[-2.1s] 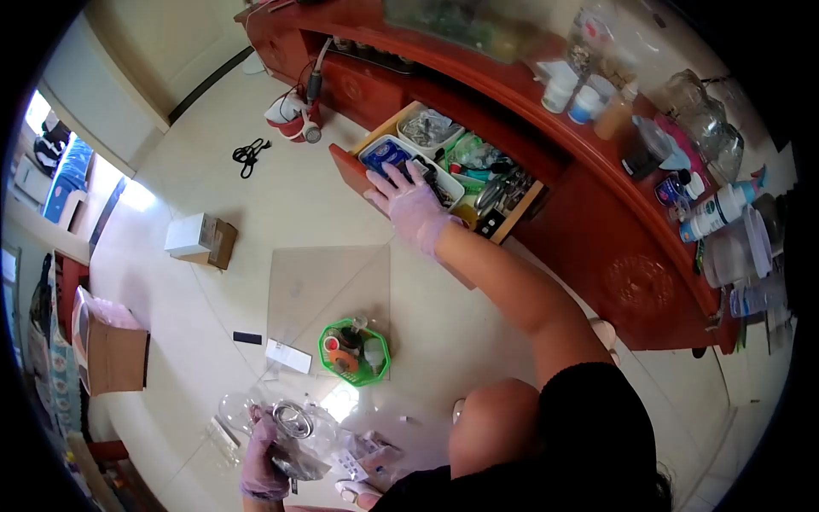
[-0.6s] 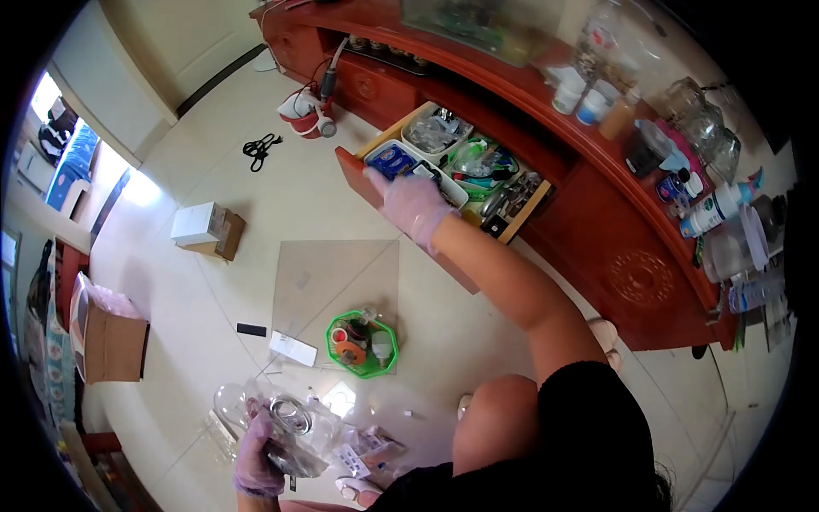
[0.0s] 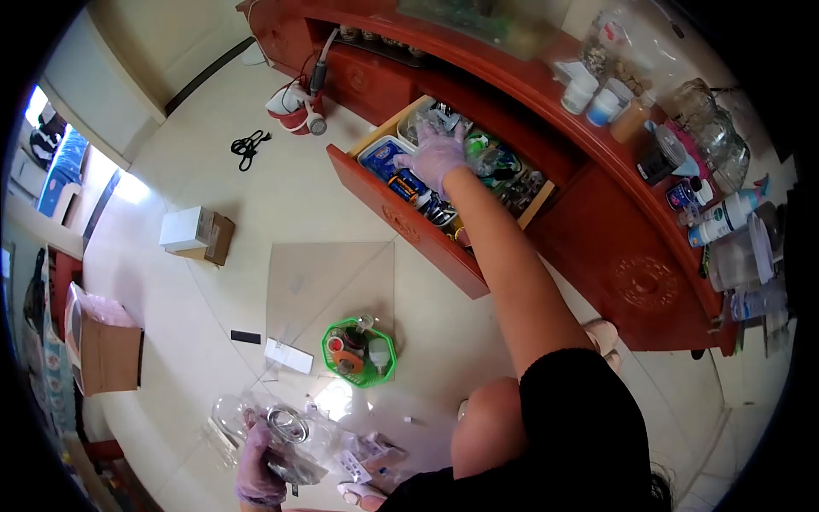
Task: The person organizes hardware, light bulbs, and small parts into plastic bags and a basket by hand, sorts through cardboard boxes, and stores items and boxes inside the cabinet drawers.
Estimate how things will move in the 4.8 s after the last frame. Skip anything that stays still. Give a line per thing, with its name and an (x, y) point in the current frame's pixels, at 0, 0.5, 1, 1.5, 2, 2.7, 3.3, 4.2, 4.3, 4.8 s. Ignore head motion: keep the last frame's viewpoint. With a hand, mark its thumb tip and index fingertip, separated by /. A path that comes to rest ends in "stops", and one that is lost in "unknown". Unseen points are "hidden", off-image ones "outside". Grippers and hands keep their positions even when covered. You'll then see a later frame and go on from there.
clear plastic bags of metal parts: (290, 440) (295, 438) (304, 441) (302, 453) (298, 451) (301, 455) (309, 452) (303, 451) (303, 453) (299, 459)
clear glass light bulb: (230, 412) (238, 411) (243, 415) (237, 428) (235, 425) (237, 431) (244, 428) (237, 426) (236, 429) (231, 438)
left hand: (255, 431)/(265, 411) (264, 425)/(274, 411) (271, 431)/(268, 405) (269, 446)/(274, 421) (263, 444)/(269, 420) (267, 448)/(275, 424) (276, 448)/(284, 423) (271, 446)/(282, 424) (270, 446)/(281, 425) (267, 456)/(274, 430)
right hand: (399, 153)/(422, 117) (410, 136)/(437, 109) (432, 290)/(429, 267) (507, 161)/(500, 156) (524, 194)/(519, 186) (517, 184)/(511, 181) (520, 197)/(516, 196) (481, 238)/(480, 230) (477, 234)/(473, 229) (484, 202)/(485, 188)

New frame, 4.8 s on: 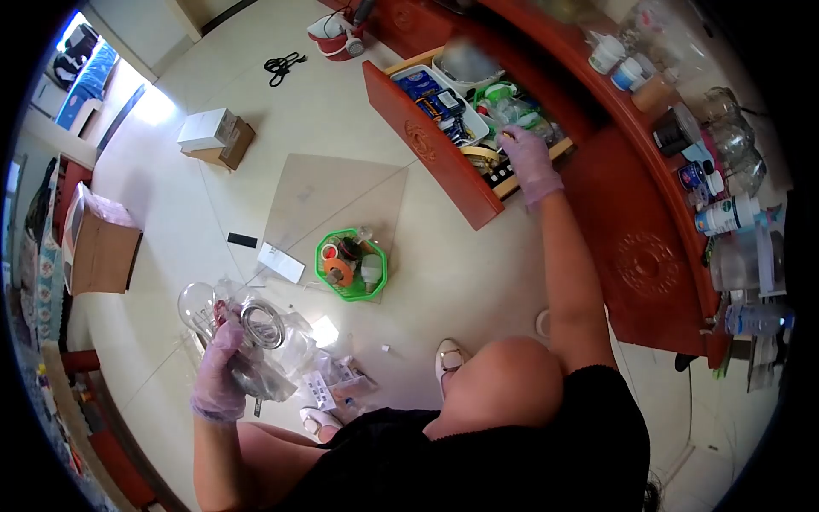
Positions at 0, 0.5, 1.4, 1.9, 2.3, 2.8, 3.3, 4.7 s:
clear plastic bags of metal parts: (264, 344) (192, 365) (185, 346) (187, 354) (188, 354) (189, 358) (185, 356) (213, 349)
clear glass light bulb: (200, 306) (111, 333) (132, 328) (134, 335) (137, 331) (137, 335) (136, 335) (168, 315)
left hand: (231, 330)/(247, 309) (122, 372)/(141, 313) (142, 333)/(154, 308) (149, 346)/(158, 321) (152, 342)/(159, 314) (148, 345)/(158, 318) (152, 342)/(160, 317) (192, 342)/(203, 309)
right hand: (502, 137)/(506, 127) (492, 136)/(500, 119) (339, 237)/(339, 228) (366, 254)/(372, 241) (362, 289)/(368, 278) (343, 285)/(338, 273) (322, 229)/(324, 222) (195, 291)/(193, 276)

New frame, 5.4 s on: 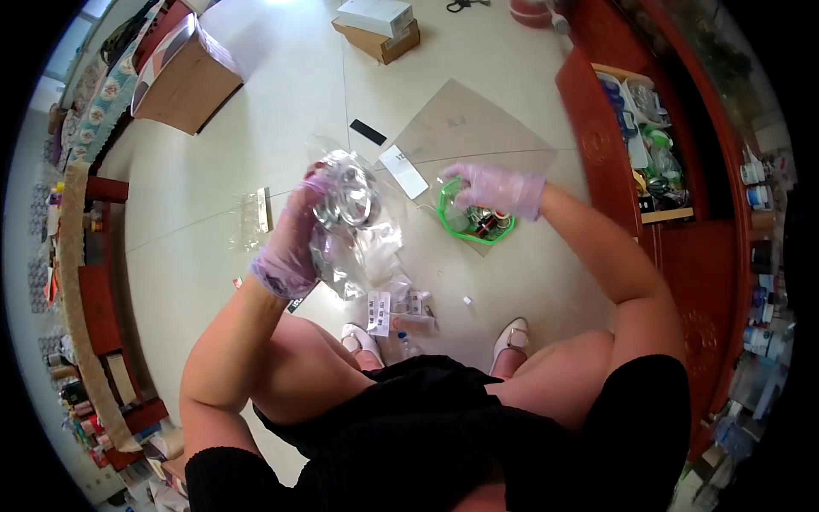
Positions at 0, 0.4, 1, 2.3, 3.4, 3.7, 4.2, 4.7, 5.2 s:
red wooden drawer: (624, 142) (624, 142) (634, 142) (666, 158) (656, 142) stops
green plastic basket: (476, 212) (476, 212) (476, 212) (476, 212) (469, 201) (430, 176) (403, 193) (409, 189) (417, 267)
clear plastic bags of metal parts: (348, 218) (338, 209) (349, 213) (327, 195) (297, 209) (333, 217) (334, 234) (345, 239) (396, 291)
clear glass light bulb: (448, 196) (458, 194) (456, 188) (456, 188) (456, 188) (402, 154) (372, 160) (385, 160) (383, 249)
left hand: (320, 177)/(338, 163) (304, 166)/(330, 156) (319, 164)/(348, 163) (290, 152)/(320, 147) (257, 180)/(294, 160) (324, 176)/(332, 181) (322, 197)/(345, 206) (338, 217)/(347, 209) (393, 285)/(374, 260)
right hand: (461, 204)/(444, 177) (471, 191)/(455, 173) (586, 139)/(578, 115) (674, 167)/(672, 140) (495, 193)/(497, 195) (467, 166)/(469, 171) (441, 176)/(448, 179) (444, 181)/(461, 189) (454, 247)/(460, 249)

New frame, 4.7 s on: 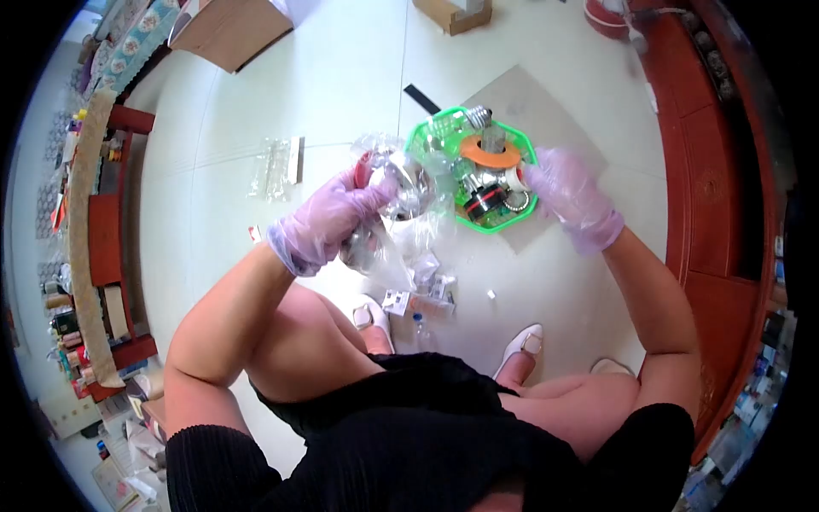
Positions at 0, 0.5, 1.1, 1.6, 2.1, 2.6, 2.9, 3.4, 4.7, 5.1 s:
green plastic basket: (476, 170) (462, 252) (459, 235) (440, 254) (381, 214) (392, 216) (398, 212) (394, 215) (395, 203) (384, 194)
clear plastic bags of metal parts: (397, 211) (441, 280) (432, 283) (415, 281) (365, 245) (358, 237) (362, 229) (357, 234) (361, 232) (356, 227)
clear glass light bulb: (450, 132) (426, 227) (429, 216) (418, 230) (353, 213) (349, 201) (356, 191) (351, 192) (342, 193) (334, 191)
translucent square sheet: (531, 143) (531, 143) (531, 143) (531, 143) (531, 143) (564, 161) (598, 172) (609, 170) (609, 161) (619, 160)
white rectangular card: (452, 148) (452, 148) (452, 148) (452, 148) (438, 133) (504, 175) (564, 203) (577, 201) (591, 201) (606, 206)
left hand: (396, 184)/(402, 177) (440, 273)/(422, 239) (404, 241)/(413, 237) (401, 254)/(412, 249) (352, 230)/(361, 227) (363, 228)/(374, 220) (368, 221)/(374, 209) (361, 232)/(368, 218) (369, 221)/(372, 211) (358, 210)/(362, 199)
right hand: (516, 171)/(528, 183) (505, 242)/(510, 246) (506, 225)/(521, 241) (489, 254)/(500, 258) (432, 150)/(423, 110) (497, 182)/(488, 167) (547, 201)/(540, 188) (562, 204)/(549, 181) (552, 179)/(556, 152) (576, 181)/(578, 160)

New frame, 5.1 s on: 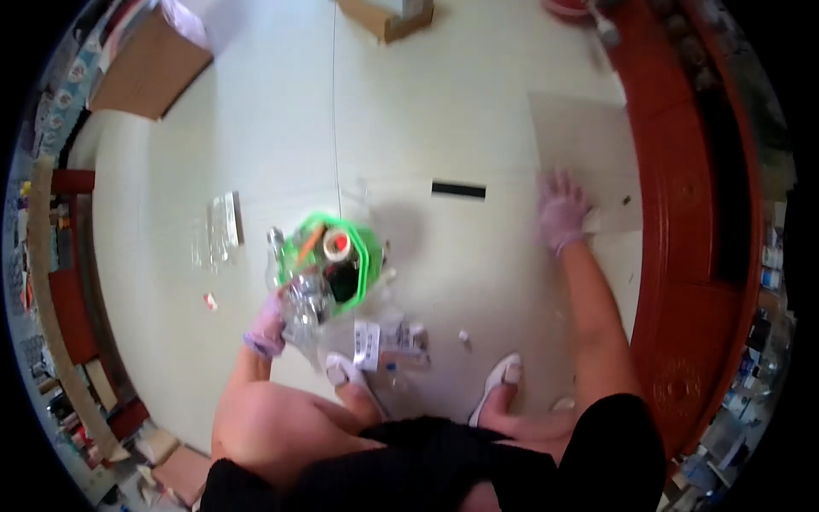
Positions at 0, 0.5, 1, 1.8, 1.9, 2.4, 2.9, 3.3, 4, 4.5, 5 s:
green plastic basket: (329, 265) (242, 303) (201, 412) (151, 484) (155, 480) (122, 478) (107, 470) hidden hidden hidden outside
clear plastic bags of metal parts: (307, 305) (234, 359) (207, 458) outside outside outside outside hidden hidden hidden outside
clear glass light bulb: (276, 260) (189, 326) (165, 441) (140, 509) (145, 506) (122, 499) (113, 491) hidden hidden hidden outside
left hand: (305, 287)/(307, 270) (230, 355)/(236, 338) (201, 467)/(215, 455) outside outside/(174, 511) outside/(138, 502) outside/(123, 494) unknown
right hand: (543, 200)/(544, 176) (534, 306)/(531, 290) outside outside outside outside unknown

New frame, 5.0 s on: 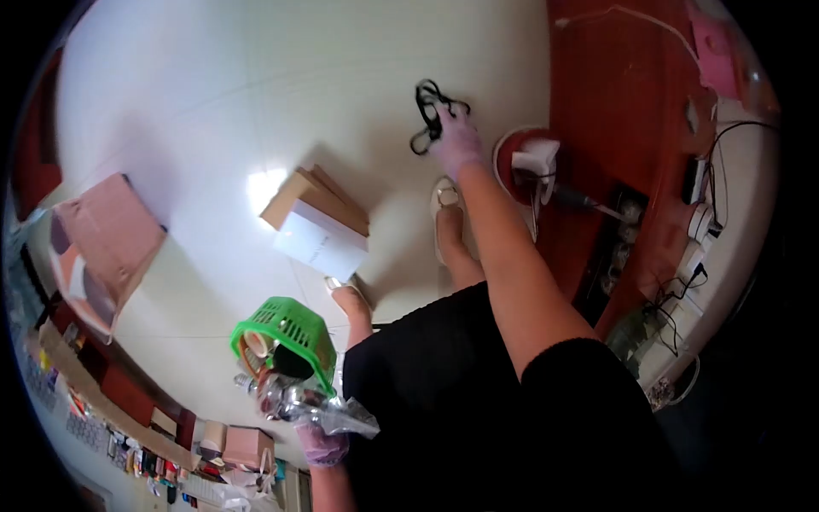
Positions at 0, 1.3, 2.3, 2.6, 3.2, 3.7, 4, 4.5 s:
green plastic basket: (285, 346) hidden (679, 261) (710, 274) (714, 284) stops
clear plastic bags of metal parts: (307, 406) hidden (688, 293) (718, 296) (724, 312) stops
clear glass light bulb: (253, 387) hidden (703, 238) hidden hidden hidden hidden hidden
coiled black cable: (434, 113) (717, 284) (694, 303) (694, 303) (694, 303) (694, 303) (694, 303) hidden
right hand: (438, 142)/(441, 105) (738, 321)/(741, 314) (329, 458)/(319, 421) outside/(408, 504) (251, 356)/(225, 314) unknown

